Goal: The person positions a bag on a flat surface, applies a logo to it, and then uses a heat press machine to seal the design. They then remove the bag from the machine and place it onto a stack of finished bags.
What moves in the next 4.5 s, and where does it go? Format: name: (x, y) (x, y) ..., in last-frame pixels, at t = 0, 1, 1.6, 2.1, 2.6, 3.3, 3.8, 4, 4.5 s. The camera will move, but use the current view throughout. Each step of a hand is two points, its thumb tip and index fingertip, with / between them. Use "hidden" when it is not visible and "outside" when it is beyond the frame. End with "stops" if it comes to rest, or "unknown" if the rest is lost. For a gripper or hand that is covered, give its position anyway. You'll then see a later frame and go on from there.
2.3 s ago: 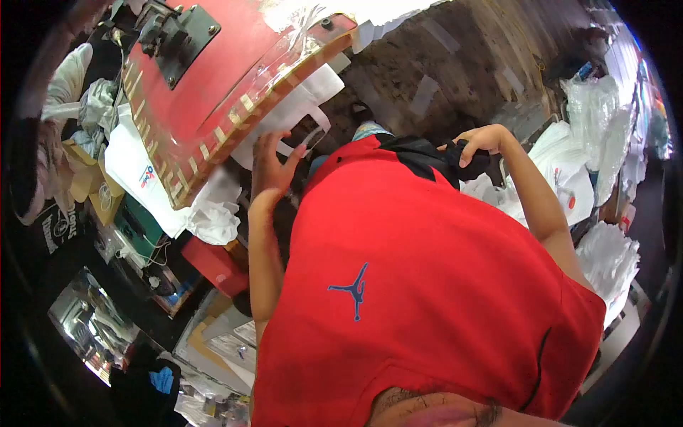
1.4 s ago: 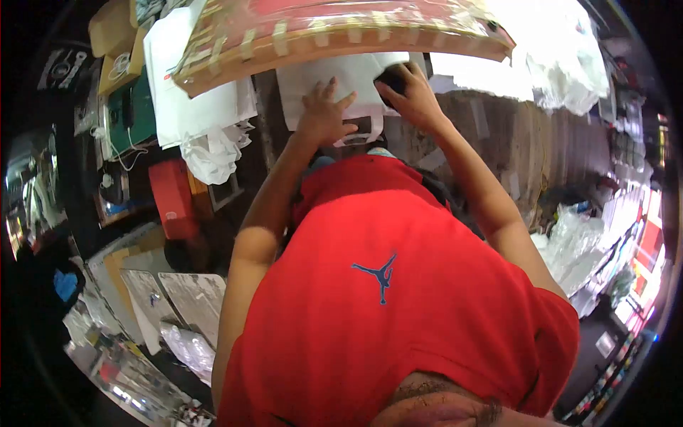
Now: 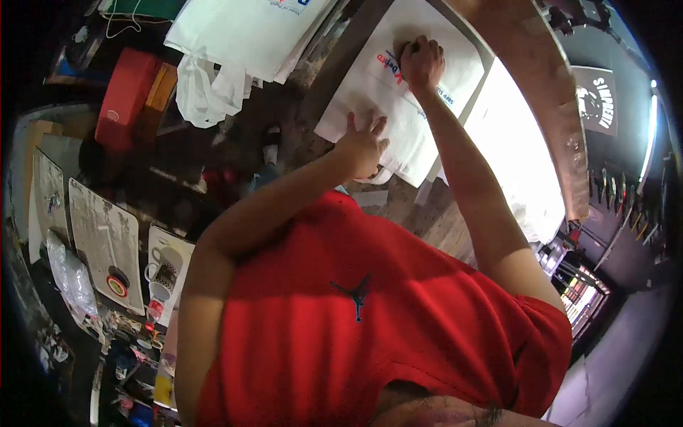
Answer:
white tote bag: (403, 88) (405, 88) (404, 98) (406, 99) (405, 97) (413, 97) (410, 91) stops
black cloth wad: (411, 51) (397, 25) (402, 52) (460, 99) (426, 99) (378, 57) (373, 57) (389, 33) (386, 61)
left hand: (372, 170)/(383, 138) (364, 166)/(374, 133) (372, 158)/(375, 127) (374, 157)/(376, 130) (365, 156)/(369, 128) (369, 138)/(365, 115) (363, 99)/(360, 82) (370, 89)/(369, 81) (359, 74)/(364, 68)
right hand: (408, 42)/(416, 40) (392, 16)/(401, 12) (399, 49)/(406, 48) (464, 90)/(468, 92) (425, 93)/(432, 92) (376, 54)/(387, 44) (370, 60)/(385, 42) (380, 43)/(391, 22) (371, 74)/(379, 52)

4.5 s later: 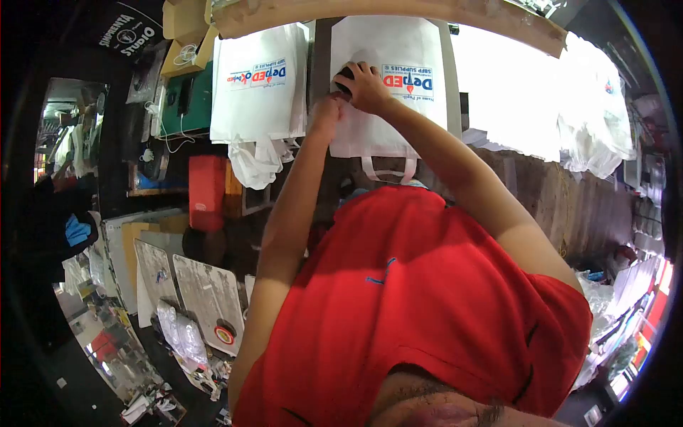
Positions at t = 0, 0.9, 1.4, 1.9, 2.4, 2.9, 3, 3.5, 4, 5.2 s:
white tote bag: (388, 83) (389, 89) (390, 90) (388, 90) (336, 89) (250, 76) (254, 82) (257, 90) (255, 83) (255, 83)
white tote bag: hidden hidden hidden hidden hidden hidden hidden hidden (543, 117) (458, 132)
black cloth wad: (347, 78) (522, 176) (474, 121) (470, 111) stops
left hand: (338, 99)/(342, 93) (328, 153)/(329, 159) (351, 150)/(357, 151) (355, 142)/(358, 140) (286, 121)/(292, 134) (219, 122)/(223, 131) (223, 123)/(228, 133) (223, 123)/(210, 138) (390, 103)/(385, 107) (435, 128)/(436, 124)
right hand: (342, 93)/(334, 76) (518, 164)/(523, 158) (472, 125)/(477, 108) (473, 116)/(491, 97) (377, 145)/(376, 150) (274, 121)/(279, 121) (303, 132)/(305, 130) (517, 150)/(528, 140) (513, 144)/(518, 139) (447, 168)/(465, 146)

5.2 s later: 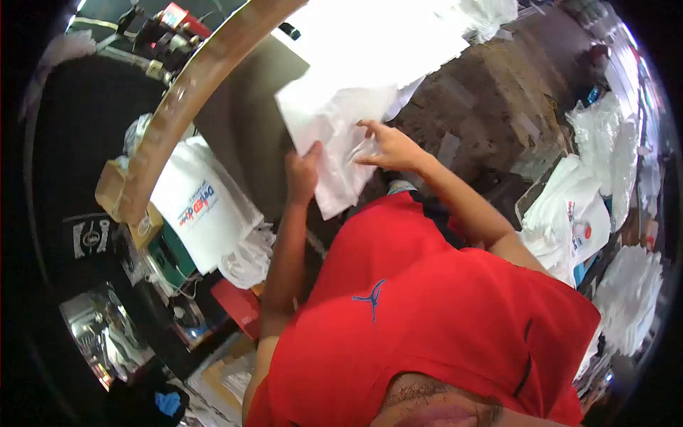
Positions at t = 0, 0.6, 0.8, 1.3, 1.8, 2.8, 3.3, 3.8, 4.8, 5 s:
white tote bag: (341, 123) (254, 157) (267, 157) (264, 159) (268, 152) (266, 152) (277, 152) (288, 152) (330, 158) (332, 152)
red heat press lid with wrapped handle: (192, 91) (192, 91) (192, 91) (192, 91) (192, 91) (192, 91) (200, 108) (206, 122) (285, 124) (285, 122)
left hand: (319, 140)/(320, 134) (253, 169)/(240, 166) (261, 174)/(242, 172) (293, 203)/(300, 207) (293, 203)/(295, 206) (273, 213)/(279, 218) unknown
right hand: (359, 158)/(361, 125) (333, 151)/(342, 140) (335, 139)/(354, 127) (346, 154)/(352, 155) (363, 175)/(357, 160) (358, 139)/(360, 143) unknown

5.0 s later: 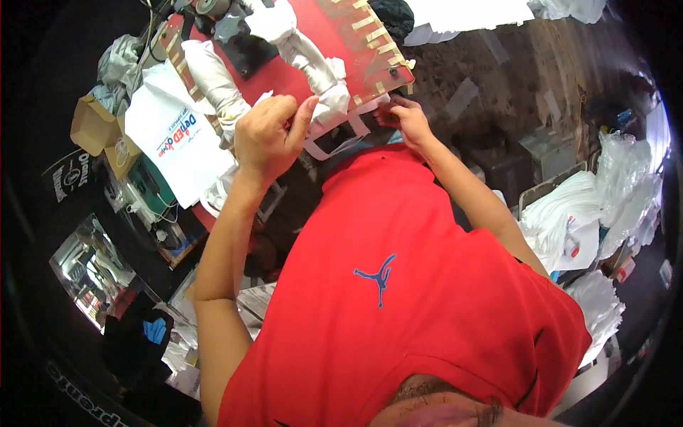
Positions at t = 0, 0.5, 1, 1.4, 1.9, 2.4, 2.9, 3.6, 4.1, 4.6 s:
white tote bag: (350, 117) hidden hidden hidden hidden hidden hidden (360, 95) stops
red heat press lid with wrapped handle: (288, 53) (298, 21) (287, 12) (282, 10) (274, 5) outside outside outside stops
left hand: (314, 97)/(287, 121) (299, 89)/(290, 109) (298, 93)/(288, 110) (296, 92)/(287, 110) (288, 92)/(281, 112) (288, 92)/(282, 111) (285, 93)/(281, 109) (286, 90)/(281, 109) (288, 88)/(284, 103) (289, 88)/(284, 104)
right hand: (386, 103)/(378, 101) (422, 29)/(422, 27) outside outside outside outside outside outside outside outside

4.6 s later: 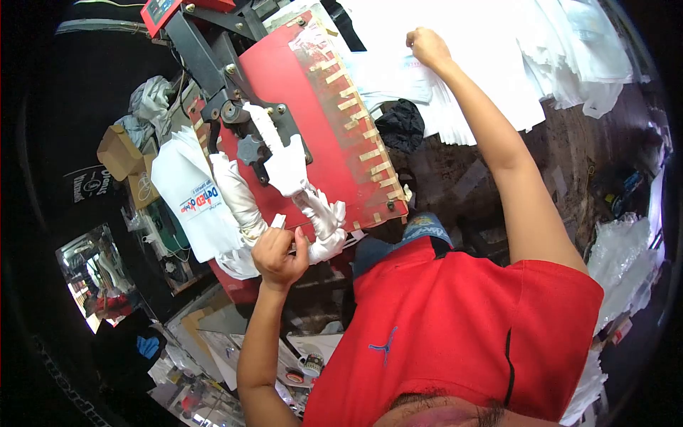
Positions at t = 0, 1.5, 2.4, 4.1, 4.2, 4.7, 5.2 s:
red heat press lid with wrapped handle: (297, 133) (297, 139) (144, 247) stops
logo transfer sheet: hidden hidden (430, 96) (536, 251) (536, 414) (314, 367) (238, 328)
left hand: (298, 227)/(293, 241) (294, 231)/(290, 244) (489, 289)/(486, 281) unknown
right hand: (416, 43)/(407, 36) (410, 82)/(427, 78) (437, 60)/(438, 48) (516, 10)/outside (448, 17)/(438, 12) (404, 21)/(397, 22) (410, 90)/(417, 85)

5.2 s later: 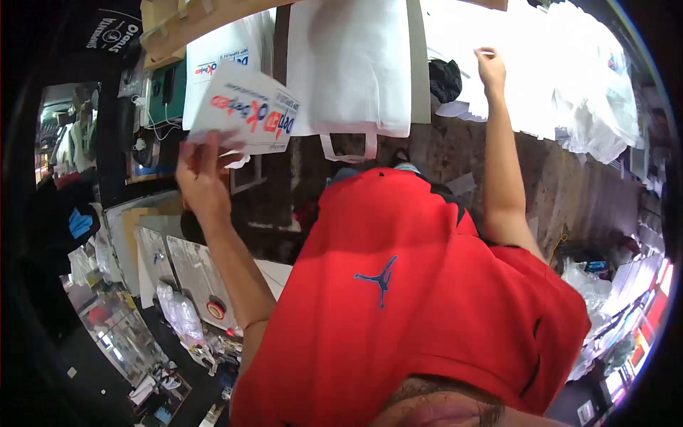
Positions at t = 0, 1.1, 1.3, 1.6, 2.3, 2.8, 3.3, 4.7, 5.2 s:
logo transfer sheet: (248, 110) (278, 53) (315, 39) (326, 49) (309, 52) (298, 35) (298, 35) (335, 47) (342, 48)
left hand: (215, 133)/(217, 124) (266, 43)/(267, 42) (291, 48)/(290, 46) (331, 85)/(323, 69) (336, 87)/(319, 62) (291, 107)/(286, 108) (291, 108)/(286, 108) (357, 94)/(336, 60) (355, 94)/(336, 62)
right hand: (470, 49)/(474, 51) (376, 36)/(363, 36) (381, 35)/(388, 24) (391, 45)/(395, 33) (387, 72)/(398, 53) (403, 94)/(413, 100) (404, 94)/(414, 99) (387, 53)/(403, 42) (361, 87)/(382, 62)

